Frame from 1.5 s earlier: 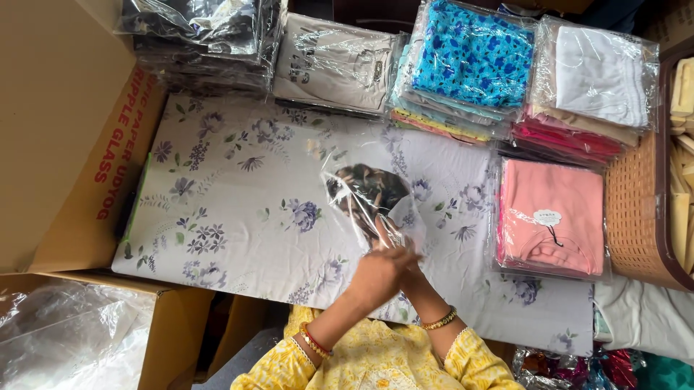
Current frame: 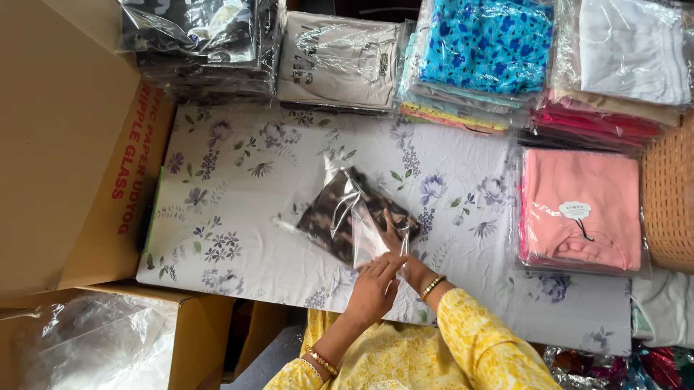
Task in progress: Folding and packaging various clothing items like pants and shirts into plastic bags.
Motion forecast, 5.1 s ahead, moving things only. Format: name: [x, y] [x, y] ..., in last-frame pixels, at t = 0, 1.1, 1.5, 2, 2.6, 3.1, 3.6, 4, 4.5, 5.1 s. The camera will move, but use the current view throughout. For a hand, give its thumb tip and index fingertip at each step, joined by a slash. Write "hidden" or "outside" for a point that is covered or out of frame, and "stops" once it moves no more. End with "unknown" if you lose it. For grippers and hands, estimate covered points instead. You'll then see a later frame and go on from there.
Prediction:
folded brown camouflage pants: [354, 219] [337, 219] [338, 220] [333, 218] [339, 219] [340, 218] [385, 210] [419, 156] [401, 200] [400, 202]
clear plastic bag: [356, 219] [342, 218] [347, 222] [345, 220] [345, 222] [348, 221] [387, 210] [416, 164] [400, 203] [400, 202]
left hand: [394, 282]/[404, 256] [378, 282]/[384, 252] [368, 281]/[372, 251] [362, 276]/[369, 254] [381, 222]/[382, 207] [394, 207]/[396, 187] [375, 158]/[374, 160] [356, 210]/[363, 204] [351, 239]/[351, 239] [354, 231]/[342, 216]
right hand: [357, 265]/[372, 248] [347, 266]/[328, 238] [370, 259]/[354, 239] [393, 246]/[385, 220] [384, 272]/[385, 274] [385, 272]/[379, 278] [469, 201]/[464, 200] [466, 225]/[463, 226] [437, 257]/[438, 257] [388, 264]/[387, 250]

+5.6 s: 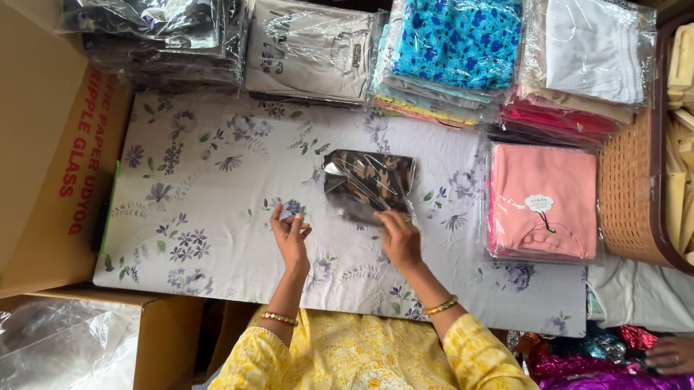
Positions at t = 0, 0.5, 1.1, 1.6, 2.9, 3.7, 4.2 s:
folded brown camouflage pants: [369, 184] [382, 207] [372, 209] [363, 209] [267, 199] [173, 151] [171, 158]
clear plastic bag: [369, 186] [382, 207] [372, 209] [363, 209] [267, 199] [173, 151] [171, 157]
left hand: [301, 217]/[283, 206] [340, 233]/[348, 233] [364, 237]/[361, 240] [352, 244]/[348, 237] [250, 231]/[238, 227] [156, 189]/[138, 197] [163, 194]/[132, 212]
right hand: [384, 225]/[377, 214] [410, 234]/[411, 228] [397, 241]/[397, 234] [406, 230]/[403, 222] [332, 255]/[333, 241] [346, 238]/[346, 237] [343, 237]/[342, 237]

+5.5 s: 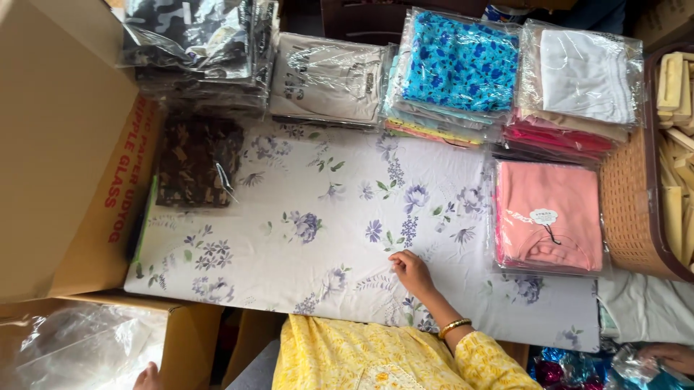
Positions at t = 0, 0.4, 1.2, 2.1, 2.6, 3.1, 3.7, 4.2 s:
clear plastic bag: hidden hidden hidden [267, 258] [317, 218] [315, 216] [311, 237] [303, 230]
left hand: [153, 350]/[156, 359] [165, 337]/[151, 339] unknown
right hand: [396, 264]/[391, 259] [395, 268]/[395, 262] [383, 276]/[385, 269] [382, 270]/[383, 264] [400, 285]/[392, 271] unknown

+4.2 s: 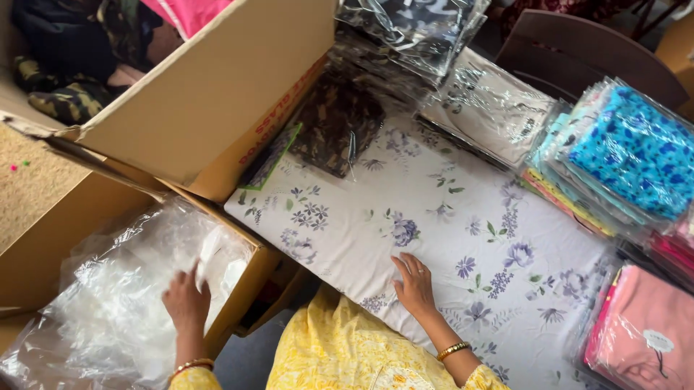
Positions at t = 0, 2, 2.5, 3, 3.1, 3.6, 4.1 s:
tan cargo pants: hidden hidden hidden [259, 143] [342, 198] [472, 289] [544, 336]
right hand: [396, 283]/[395, 257] [359, 308]/[368, 261] [362, 307]/[373, 260] [369, 307]/[376, 275] [376, 306]/[391, 266] [508, 310]/[510, 305] outside

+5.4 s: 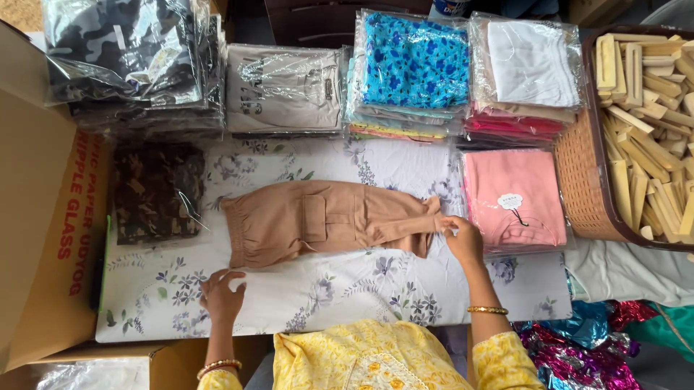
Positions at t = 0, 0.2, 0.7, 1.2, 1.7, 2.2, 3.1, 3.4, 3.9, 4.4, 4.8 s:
tan cargo pants: [325, 220] [328, 222] [330, 221] [323, 222] [314, 225] [320, 216] [317, 230] stops
left hand: [247, 291]/[245, 279] [238, 268]/[223, 264] [231, 254]/[216, 250] [231, 250]/[208, 243] [214, 245]/[188, 236] [215, 227]/[203, 220] [221, 274]/[219, 264] [236, 263]/[228, 250] [291, 204]/[299, 196] [288, 205]/[289, 202] [297, 202]/[293, 189]
right hand: [443, 230]/[443, 218] [439, 223]/[442, 217] [417, 256]/[428, 246] [428, 249]/[437, 234] [426, 252]/[439, 244] [444, 211]/[450, 215] [433, 229]/[440, 231] [431, 220]/[435, 210] [411, 196]/[410, 186] [415, 193]/[420, 190] [410, 194]/[415, 181]

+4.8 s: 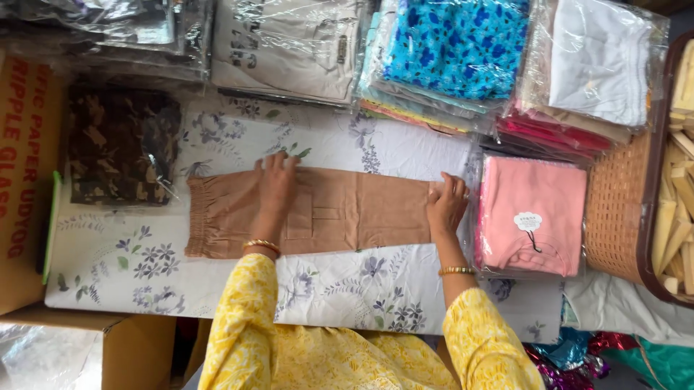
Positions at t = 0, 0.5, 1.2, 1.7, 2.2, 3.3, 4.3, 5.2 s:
tan cargo pants: [314, 211] [311, 208] [311, 208] [311, 208] [311, 208] [283, 209] [282, 210] [271, 209]
left hand: [299, 177]/[297, 161] [250, 200]/[238, 174] [203, 175]/[191, 162] [257, 200]/[236, 176] [345, 237]/[343, 206] [353, 217]/[346, 192] [334, 222]/[325, 194] [352, 276]/[358, 247]
right hand: [430, 191]/[438, 178] [390, 208]/[405, 183] [394, 209]/[411, 186] [392, 204]/[409, 182] [415, 201]/[433, 179] [360, 223]/[368, 200] [346, 226]/[353, 198] [370, 241]/[356, 213]

